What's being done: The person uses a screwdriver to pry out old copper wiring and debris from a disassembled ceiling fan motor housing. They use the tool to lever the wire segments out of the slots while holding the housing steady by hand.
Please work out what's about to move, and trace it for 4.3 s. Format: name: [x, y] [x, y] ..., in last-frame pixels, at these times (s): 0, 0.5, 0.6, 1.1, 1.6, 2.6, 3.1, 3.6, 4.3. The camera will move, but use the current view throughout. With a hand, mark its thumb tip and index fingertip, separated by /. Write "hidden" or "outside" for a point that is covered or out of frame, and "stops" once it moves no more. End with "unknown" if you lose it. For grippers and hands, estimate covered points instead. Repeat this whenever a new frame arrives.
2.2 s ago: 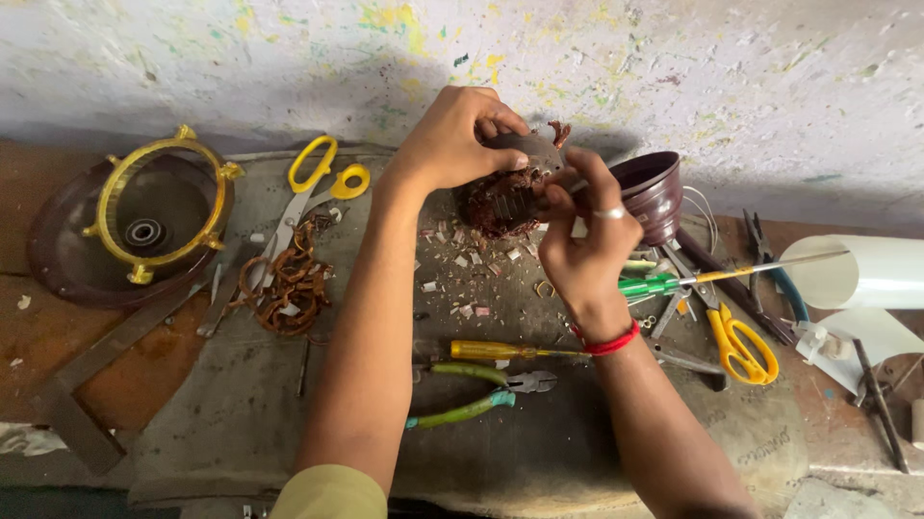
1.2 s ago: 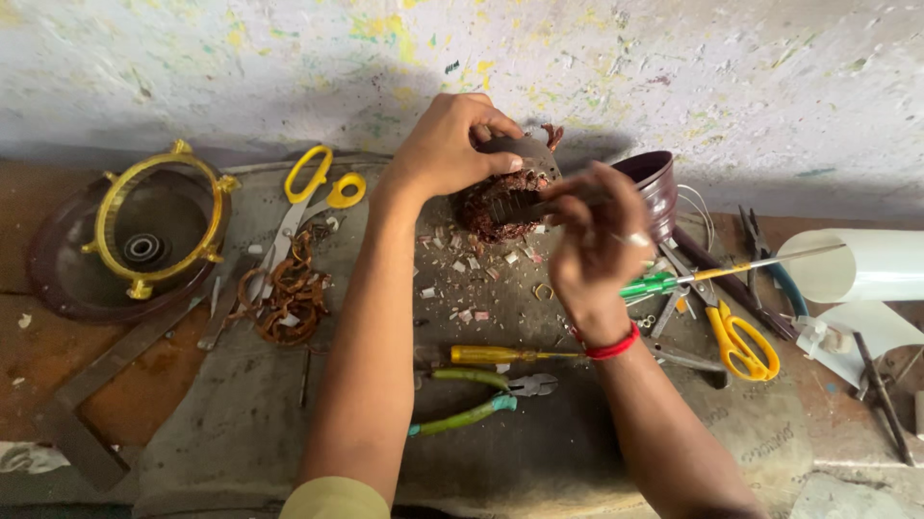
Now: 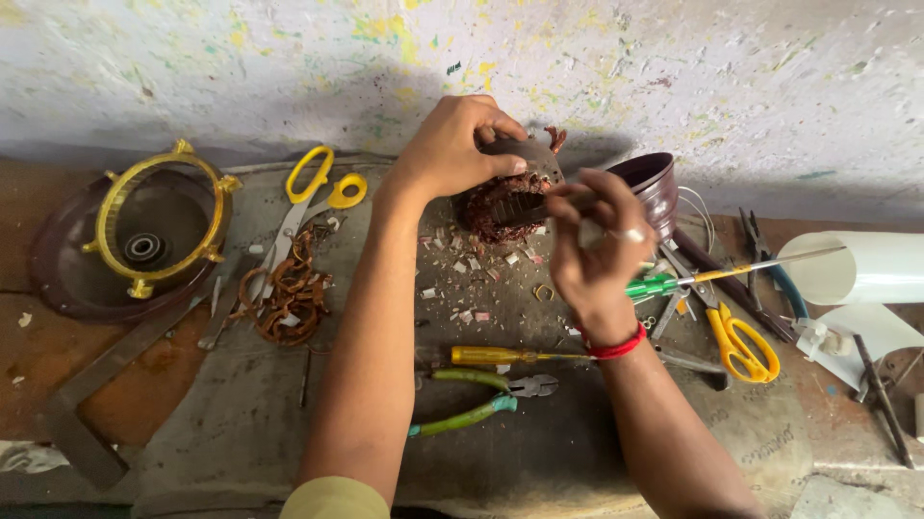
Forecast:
dark metal chisel-like prying tool: [566, 205] [551, 195] [564, 202] [559, 201] [567, 205] [551, 199] [554, 206] [570, 201] [528, 221]
right hand: [564, 186]/[586, 169] [548, 197]/[560, 162] [564, 192]/[581, 170] [556, 195]/[571, 172] [577, 190]/[594, 164] [544, 198]/[566, 172] [556, 197]/[566, 169] [559, 186]/[590, 177] [517, 229]/[516, 213]

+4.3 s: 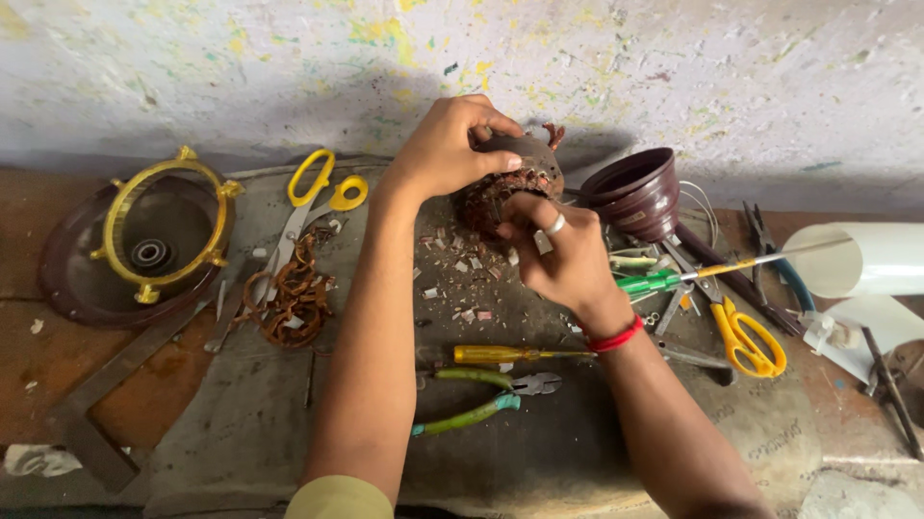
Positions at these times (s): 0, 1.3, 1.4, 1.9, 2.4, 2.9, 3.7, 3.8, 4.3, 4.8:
dark metal chisel-like prying tool: [525, 219] [538, 213] [534, 233] [526, 228] [542, 206] [548, 212] [559, 203] [571, 194] [546, 221] [546, 233]
right hand: [515, 227]/[514, 211] [537, 207]/[551, 183] [534, 219]/[550, 194] [529, 215]/[550, 184] [539, 197]/[565, 172] [546, 203]/[566, 175] [562, 193]/[582, 172] [569, 184]/[594, 165] [545, 205]/[567, 187] [548, 210]/[566, 187]

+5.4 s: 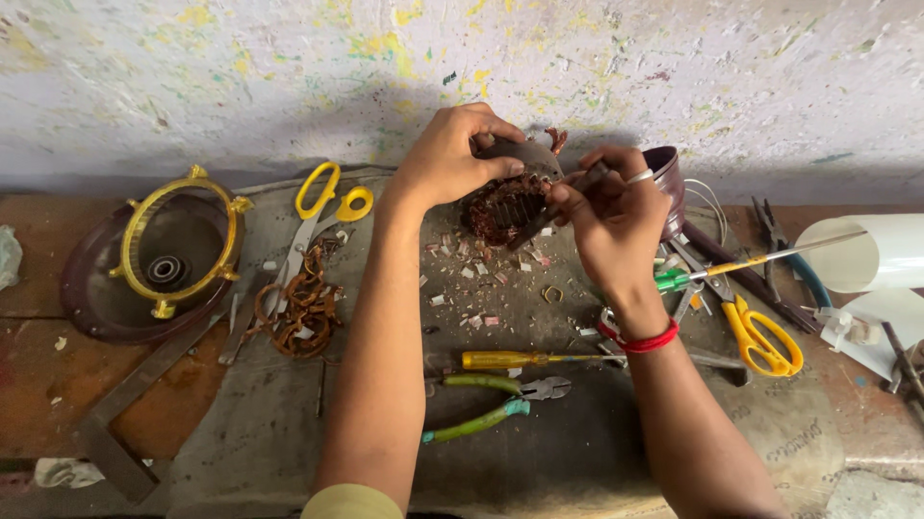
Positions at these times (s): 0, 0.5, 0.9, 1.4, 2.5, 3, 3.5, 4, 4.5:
dark metal chisel-like prying tool: [557, 208] [570, 205] [562, 210] [571, 212] [556, 224] [553, 232] [551, 224] [571, 199] [551, 208]
right hand: [563, 189]/[585, 165] [573, 192]/[603, 176] [545, 200]/[563, 186] [563, 199]/[590, 186] [555, 205]/[569, 172] [546, 216]/[555, 190] [550, 203]/[565, 172] [573, 184]/[594, 172] [555, 192]/[573, 166]

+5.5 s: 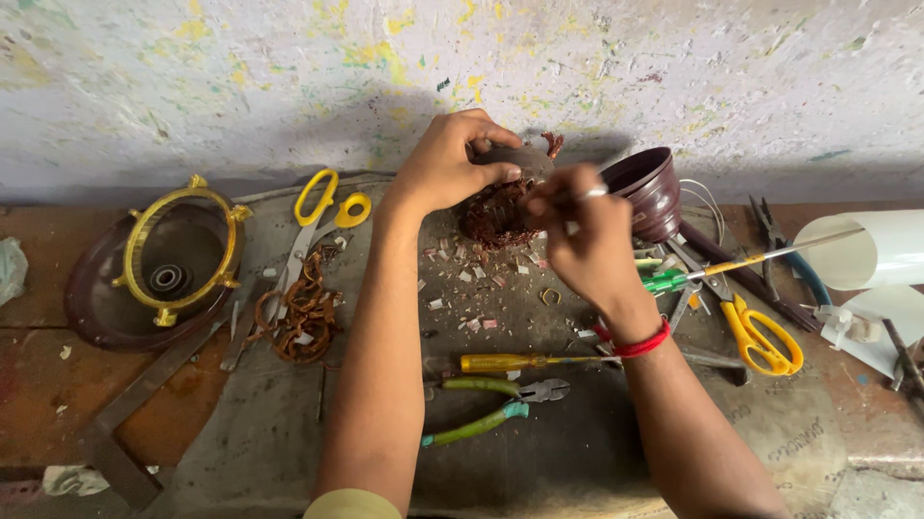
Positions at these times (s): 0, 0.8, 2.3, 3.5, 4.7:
dark metal chisel-like prying tool: [549, 212] [566, 202] [559, 213] [554, 207] [547, 212]
right hand: [549, 207]/[551, 189] [569, 187]/[586, 164] [551, 187]/[577, 179] [552, 194]/[570, 184] [546, 196]/[564, 188]

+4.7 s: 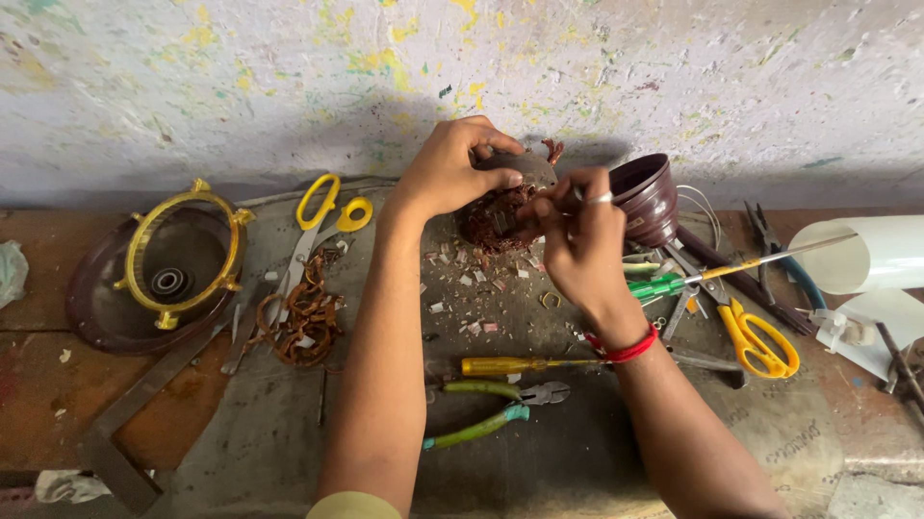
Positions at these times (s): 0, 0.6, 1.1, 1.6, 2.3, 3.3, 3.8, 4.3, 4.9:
round motor stator with copper windings: [507, 202] [507, 201] [511, 203] [513, 200] [510, 200] [507, 201] [509, 205] [483, 204] [488, 200]
dark metal chisel-like prying tool: [547, 215] [552, 212] [558, 213] [591, 214] [573, 213] [619, 205] [586, 207] [582, 212] [571, 212]
left hand: [521, 182]/[521, 149] [517, 183]/[516, 151] [522, 182]/[522, 150] [520, 181]/[521, 149] [521, 181]/[521, 148] [493, 189]/[507, 154] [522, 187]/[518, 154] [476, 190]/[473, 153] [493, 191]/[485, 150]
right hand: [546, 199]/[564, 192] [547, 195]/[564, 186] [554, 196]/[572, 186] [579, 196]/[605, 190] [565, 193]/[590, 186] [658, 174]/[687, 176] [610, 176]/[634, 173] [604, 186]/[625, 182] [582, 197]/[600, 191]

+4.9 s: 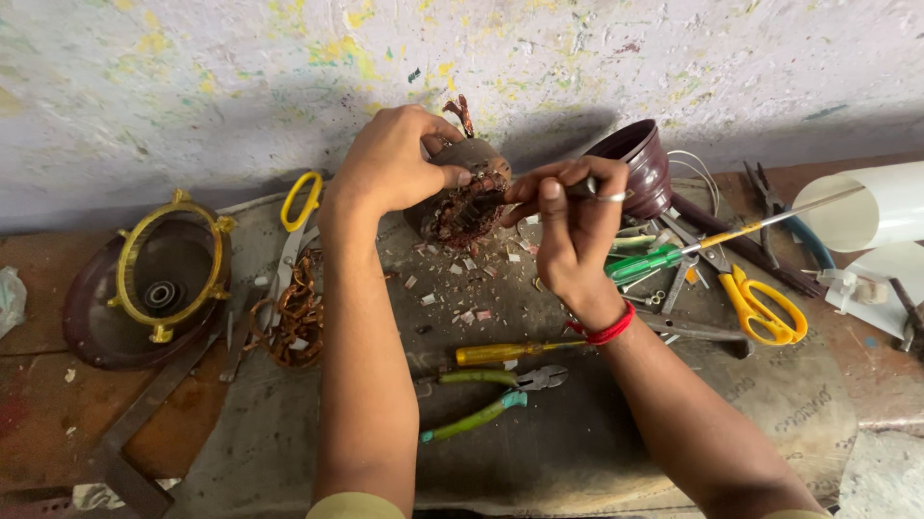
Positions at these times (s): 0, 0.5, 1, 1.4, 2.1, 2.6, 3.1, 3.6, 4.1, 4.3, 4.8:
round motor stator with copper windings: [462, 192] [462, 190] [464, 192] [464, 193] [462, 194] [462, 195] [461, 195] [431, 187] [432, 186] stops
dark metal chisel-like prying tool: [541, 199] [527, 207] [523, 208] [521, 206] [514, 200] [515, 207] [513, 206] [527, 201] [497, 209] [498, 205] [522, 186]
left hand: [465, 183]/[455, 141] [466, 180]/[457, 140] [467, 182]/[457, 140] [467, 182]/[458, 141] [467, 181]/[458, 142] [466, 181]/[457, 141] [467, 181]/[458, 142] [395, 169]/[400, 133] [400, 165]/[405, 132] [409, 166]/[412, 134] [414, 162]/[415, 131]
right hand: [551, 182]/[568, 175] [528, 188]/[543, 181] [526, 195]/[542, 189] [530, 182]/[545, 174] [514, 189]/[523, 181] [522, 184]/[535, 175] [517, 180]/[531, 169] [541, 190]/[569, 170] [512, 184]/[526, 171] [508, 189]/[528, 175] [557, 174]/[577, 162]

